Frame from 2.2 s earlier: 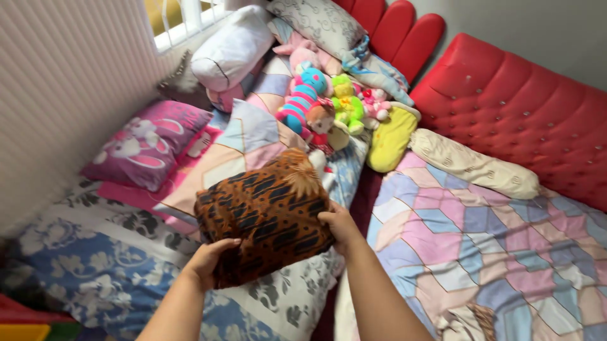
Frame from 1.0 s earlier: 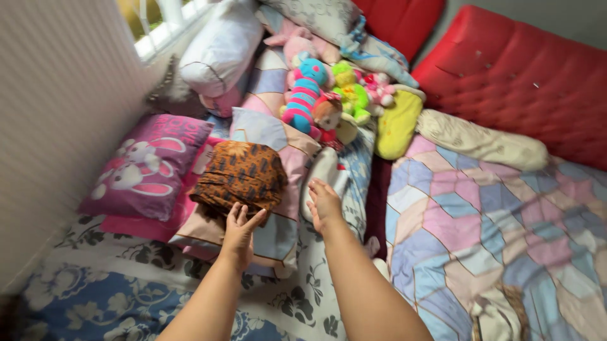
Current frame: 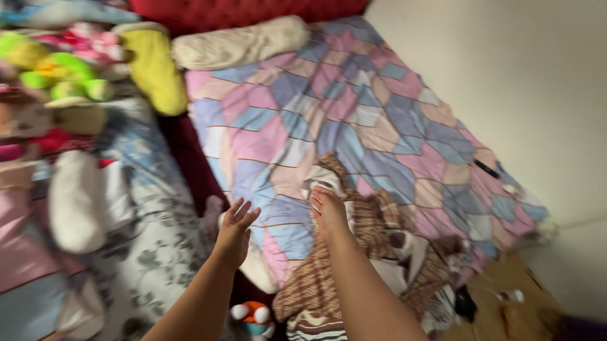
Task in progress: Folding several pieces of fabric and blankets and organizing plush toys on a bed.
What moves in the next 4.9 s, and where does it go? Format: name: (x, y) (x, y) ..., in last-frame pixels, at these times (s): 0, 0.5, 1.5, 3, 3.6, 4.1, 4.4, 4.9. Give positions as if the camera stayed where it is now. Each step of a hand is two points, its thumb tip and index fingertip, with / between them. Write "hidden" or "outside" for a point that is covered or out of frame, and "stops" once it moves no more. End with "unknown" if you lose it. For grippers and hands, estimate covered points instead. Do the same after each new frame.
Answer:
brown and white patterned sheet: (370, 260) (354, 231) (359, 200) (292, 152) (268, 269) (281, 270) (265, 261) (246, 248)
left hand: (256, 213)/(243, 199) (329, 193)/(319, 185) (333, 197)/(328, 179) outside (190, 200)/(194, 204) (197, 225)/(207, 228) (123, 195)/(162, 178) (243, 252)/(235, 233)
right hand: (316, 193)/(316, 187) (362, 206)/(363, 202) (337, 144)/(336, 141) (262, 19)/outside (229, 223)/(209, 195) (222, 292)/(230, 212) (263, 262)/(257, 224) (238, 142)/(233, 141)

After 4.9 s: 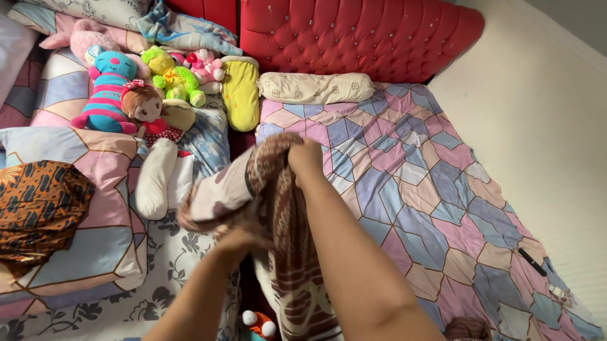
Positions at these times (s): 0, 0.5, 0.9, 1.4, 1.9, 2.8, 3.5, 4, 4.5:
brown and white patterned sheet: (275, 218) (263, 190) (278, 248) (285, 215) (281, 225) (277, 237) (272, 227) (267, 232) (283, 233)
left hand: (269, 233)/(268, 219) (302, 228)/(302, 234) (261, 158)/(263, 162) (257, 203)/(217, 186) (263, 191)/(265, 201) (258, 227)/(255, 215) (273, 243)/(231, 212) (247, 204)/(255, 208) (281, 209)/(269, 187)
right hand: (293, 146)/(290, 146) (294, 81)/(317, 51) (283, 238)/(296, 196) (313, 135)/(312, 128) (284, 162)/(296, 137) (282, 214)/(281, 206) (285, 176)/(281, 169) (293, 228)/(296, 200) (309, 202)/(302, 199)

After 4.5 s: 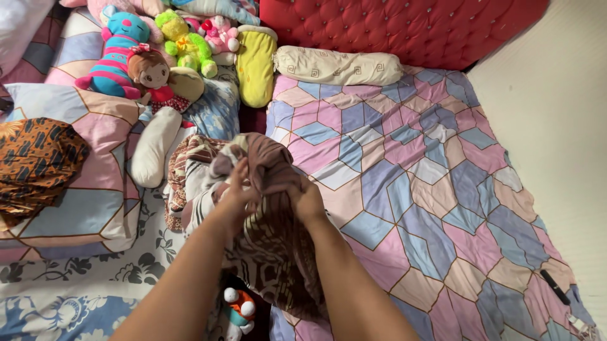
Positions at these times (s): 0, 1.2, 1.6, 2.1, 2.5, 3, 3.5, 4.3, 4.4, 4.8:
brown and white patterned sheet: (256, 213) (243, 213) (241, 208) (250, 218) (248, 221) (238, 216) (250, 223) (239, 220) (239, 218) (234, 217)
left hand: (253, 188)/(249, 164) (171, 124)/(175, 115) (140, 126)/(139, 121) (254, 188)/(241, 138) (232, 164)/(229, 153) (161, 169)/(167, 163) (238, 185)/(212, 146) (202, 179)/(204, 156) (191, 179)/(193, 155) (209, 192)/(190, 157)
right hand: (289, 185)/(282, 181) (279, 210)/(283, 190) (297, 185)/(294, 181) (254, 165)/(251, 155) (267, 169)/(261, 159) (291, 177)/(285, 170) (286, 161)/(276, 145) (284, 161)/(273, 158) (290, 160)/(281, 159) (286, 150)/(279, 141)

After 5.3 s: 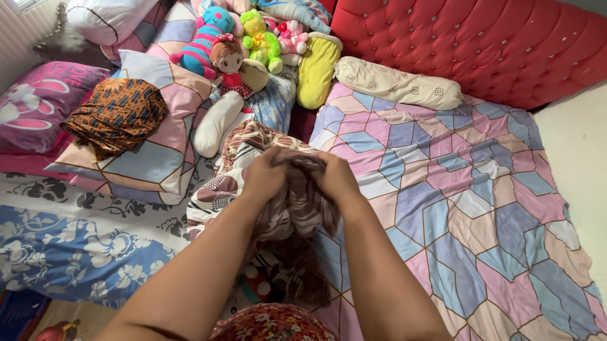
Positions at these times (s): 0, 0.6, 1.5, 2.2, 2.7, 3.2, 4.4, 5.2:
brown and white patterned sheet: (280, 199) (284, 196) (287, 187) (297, 185) (288, 189) (285, 204) (273, 182) (255, 176)
left hand: (287, 167)/(290, 155) (276, 164)/(274, 156) (222, 200)/(218, 193) (282, 200)/(275, 190) (151, 177)/(165, 170) (285, 145)/(288, 135) (205, 98)/(206, 92) (329, 172)/(325, 165)
right hand: (310, 170)/(307, 157) (345, 142)/(346, 138) (412, 95)/(414, 92) (431, 87)/(435, 84) (477, 120)/(483, 118) (290, 166)/(295, 138) (360, 112)/(369, 112) (316, 162)/(327, 162)

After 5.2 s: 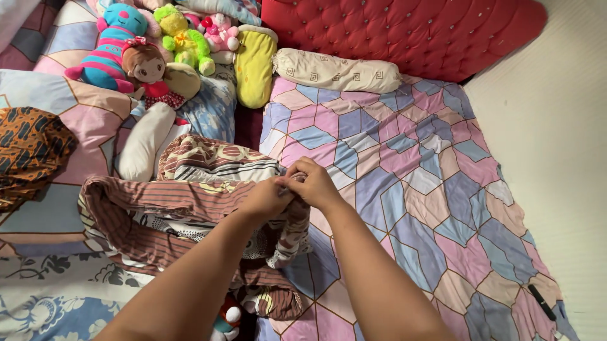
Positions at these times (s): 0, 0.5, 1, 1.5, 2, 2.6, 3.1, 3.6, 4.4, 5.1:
brown and white patterned sheet: (209, 213) (207, 211) (217, 205) (224, 207) (217, 190) (187, 207) (178, 210) (184, 200) (221, 206) (238, 205)
left hand: (295, 192)/(289, 183) (290, 201)/(288, 196) (298, 245)/(300, 236) (294, 246)/(294, 234) (286, 139)/(285, 133) (244, 186)/(260, 181) (224, 187)/(232, 170) (243, 182)/(243, 162) (277, 188)/(278, 172) (270, 192)/(268, 183)
right hand: (279, 185)/(291, 181) (306, 216)/(306, 204) (299, 287)/(304, 281) (299, 273)/(301, 268) (294, 198)/(288, 189) (254, 175)/(262, 163) (222, 176)/(232, 163) (249, 172)/(265, 161) (279, 182)/(284, 171) (295, 167)/(303, 166)

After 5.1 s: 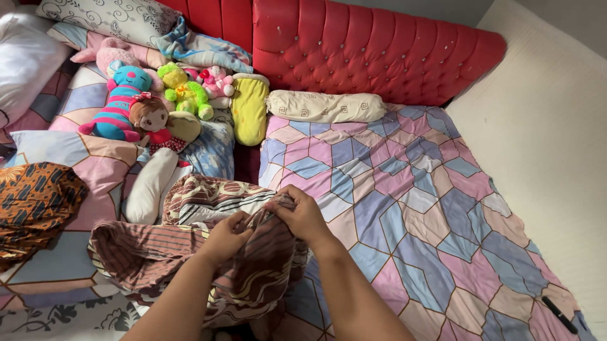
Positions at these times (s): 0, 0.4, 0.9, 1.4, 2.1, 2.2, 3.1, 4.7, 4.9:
brown and white patterned sheet: (218, 246) (233, 240) (246, 232) (261, 230) (263, 236) (274, 237) (265, 218) (270, 220) (276, 224)
left hand: (250, 230)/(249, 222) (229, 199)/(227, 185) (185, 221)/(178, 209) (188, 211)/(171, 196) (43, 241)/(52, 256) (94, 225)/(96, 228) (286, 203)/(281, 187) unknown
right hand: (266, 205)/(275, 202) (281, 176)/(286, 172) (328, 149)/(333, 144) (389, 128)/(398, 136) (456, 149)/(462, 159) (443, 145)/(449, 152) (342, 145)/(346, 137) (507, 151)/(516, 161) (484, 146)/(497, 156)

